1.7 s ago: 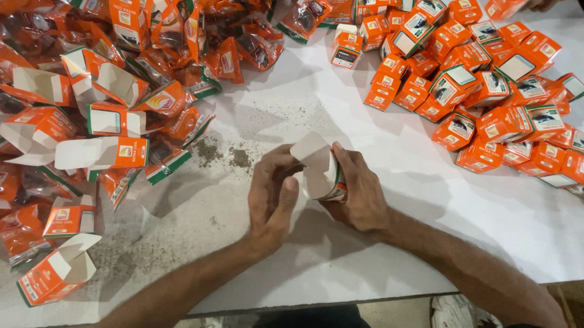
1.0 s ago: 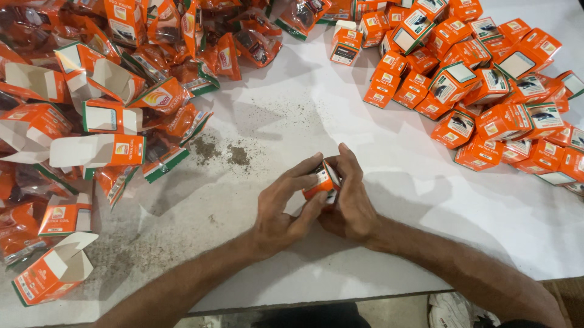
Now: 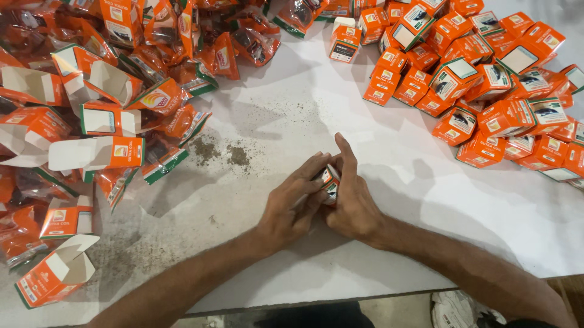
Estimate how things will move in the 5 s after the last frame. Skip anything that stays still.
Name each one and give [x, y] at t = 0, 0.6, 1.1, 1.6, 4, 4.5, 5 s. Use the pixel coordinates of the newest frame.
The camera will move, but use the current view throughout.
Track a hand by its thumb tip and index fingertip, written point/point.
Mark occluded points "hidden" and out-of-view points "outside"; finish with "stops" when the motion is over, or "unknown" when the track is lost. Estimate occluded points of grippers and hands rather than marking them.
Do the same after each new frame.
small orange carton: [328, 184] [310, 174] [319, 167] [343, 146] [345, 156] [334, 167] [323, 169]
orange and clear plastic packet: [185, 124] [185, 124] [258, 139] [325, 161] [332, 165] hidden hidden
left hand: [324, 192]/[320, 185] [260, 135]/[245, 128] [274, 143]/[261, 120] [322, 174]/[334, 160] [327, 153]/[332, 129] [318, 183]/[323, 169] [308, 191]/[311, 181]
right hand: [322, 203]/[345, 137] [316, 194]/[314, 156] [319, 190]/[318, 159] [330, 184]/[329, 157] [350, 161]/[347, 128] [332, 181]/[336, 158] [331, 193]/[327, 149]

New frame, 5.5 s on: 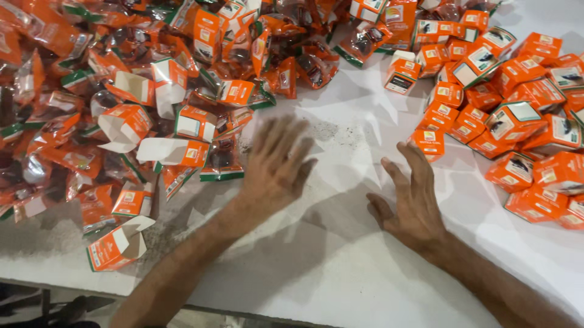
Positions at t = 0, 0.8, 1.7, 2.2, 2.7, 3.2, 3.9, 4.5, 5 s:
small orange carton: [195, 124] [354, 171] [357, 183] [380, 178] [381, 183] [377, 182] [352, 192] stops
orange and clear plastic packet: [222, 159] [222, 159] [256, 147] [367, 197] [362, 192] [361, 190] [353, 191] hidden hidden
left hand: [309, 159]/[304, 136] [338, 199]/[336, 144] [265, 162]/[255, 135] [353, 212]/[355, 207] [361, 207]/[369, 181] [368, 191]/[361, 172] [348, 196]/[352, 178] [340, 190]/[355, 179] [341, 189]/[353, 174]
right hand: [375, 194]/[391, 157] [354, 212]/[366, 162] [354, 200]/[361, 160] [356, 202]/[361, 180] [384, 207]/[374, 174] [377, 201]/[373, 170] [359, 215]/[359, 174] [364, 220]/[357, 187] [364, 215]/[360, 190]

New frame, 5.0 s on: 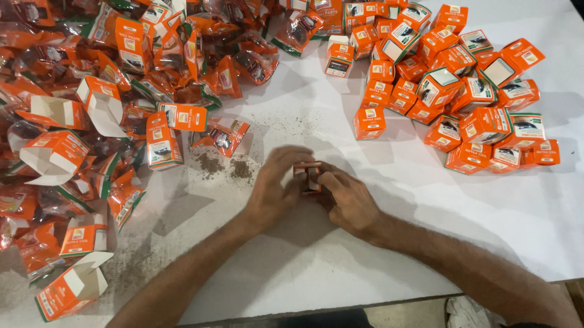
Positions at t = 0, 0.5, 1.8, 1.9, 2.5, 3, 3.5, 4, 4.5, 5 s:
small orange carton: [308, 177] [318, 180] [338, 103] stops
small orange carton: [183, 117] [183, 117] [311, 171] [310, 170] [316, 173] [313, 175] [299, 173] [301, 174] [313, 173] [314, 175]
orange and clear plastic packet: [224, 137] [224, 137] [233, 131] [239, 134] [308, 180] [313, 175] hidden hidden hidden hidden
left hand: [299, 178]/[308, 162] [308, 196]/[310, 183] [224, 147]/[239, 113] [227, 149]/[238, 119] [299, 189]/[299, 183] [303, 179]/[305, 167] [297, 172]/[295, 163] [298, 171]/[299, 164] [304, 187]/[306, 173] [303, 195]/[305, 186]
right hand: [327, 199]/[318, 176] [325, 197]/[326, 164] [316, 188]/[312, 157] [315, 189]/[310, 158] [317, 197]/[315, 171] [316, 196]/[309, 163] [320, 194]/[309, 162] [320, 193]/[307, 166] [323, 191]/[325, 166] [322, 196]/[317, 157]

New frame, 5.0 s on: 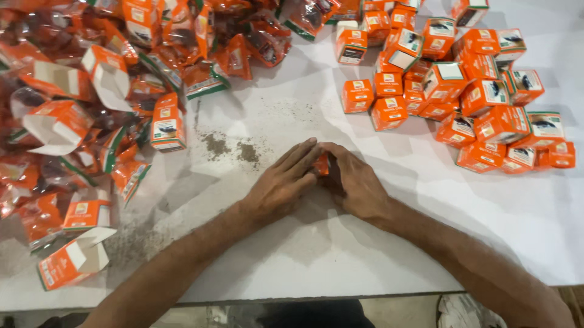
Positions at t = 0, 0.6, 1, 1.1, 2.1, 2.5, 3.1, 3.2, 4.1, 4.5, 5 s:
small orange carton: [322, 164] [358, 112] stops
small orange carton: [167, 126] [263, 130] [323, 156] [319, 157] [318, 160] [310, 158] [309, 162] [310, 160] [310, 159] [371, 97] [383, 94]
orange and clear plastic packet: [235, 58] [235, 58] [232, 49] [232, 47] [323, 163] [312, 157] hidden hidden hidden hidden hidden
left hand: [310, 183]/[313, 174] [262, 139]/[253, 119] [248, 80]/[247, 45] [238, 77]/[241, 45] [321, 169]/[318, 156] [312, 155]/[308, 147] [308, 160]/[312, 149] [309, 162]/[315, 144] [304, 176]/[303, 163] [286, 112]/[284, 98] outside
right hand: [328, 186]/[326, 146] [317, 184]/[323, 136] [320, 173]/[331, 138] [318, 175]/[326, 138] [323, 178]/[321, 154] [325, 184]/[326, 145] [329, 182]/[319, 160] [326, 182]/[321, 160] [319, 177]/[317, 132] [364, 114]/[383, 79] [335, 147]/[334, 118]

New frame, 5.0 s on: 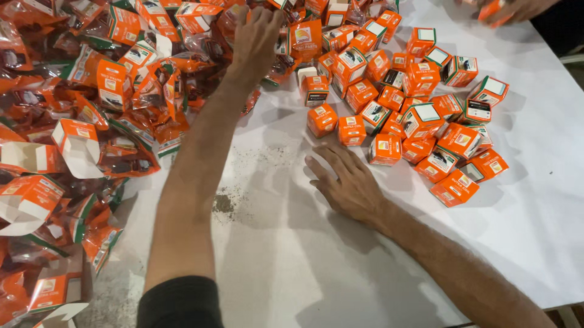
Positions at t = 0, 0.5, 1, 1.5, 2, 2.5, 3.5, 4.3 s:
small orange carton: hidden [301, 79] [305, 181] [293, 193] [305, 197] [296, 199] [289, 195] [288, 194]
orange and clear plastic packet: [238, 93] [241, 91] [244, 90] [267, 139] [293, 194] [289, 198] [292, 194] hidden
left hand: [276, 37]/[281, 6] [293, 98]/[294, 64] [248, 123]/[264, 96] [255, 153]/[265, 136] [279, 210]/[293, 195] [278, 216]/[290, 212] [289, 188]/[290, 181] [286, 185]/[287, 181]
right hand: [313, 184]/[307, 157] [306, 182]/[311, 147] [301, 202]/[307, 171] [294, 214]/[295, 179] [303, 213]/[296, 186] [304, 216]/[299, 187] [302, 216]/[303, 175] [310, 212]/[297, 184]

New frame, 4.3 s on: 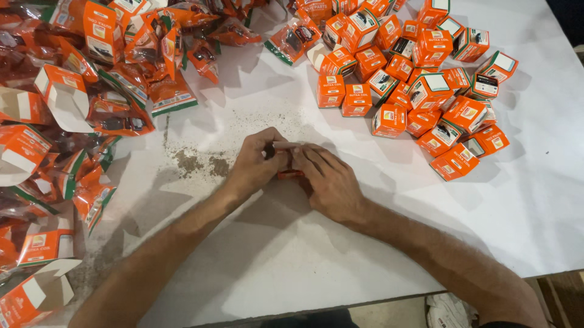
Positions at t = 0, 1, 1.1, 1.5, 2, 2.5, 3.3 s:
small orange carton: [289, 161] [303, 166] [298, 166] [334, 94] [357, 85] stops
left hand: [286, 154]/[287, 150] [287, 179]/[286, 176] [285, 182]/[287, 177] [277, 94]/[275, 75] outside [323, 46]/[331, 15] [303, 89]/[315, 73]
right hand: [308, 181]/[298, 152] [300, 182]/[305, 147] [295, 191]/[295, 146] [328, 111]/[333, 78] [291, 171]/[288, 132] [295, 162]/[298, 126] [307, 141]/[321, 109]

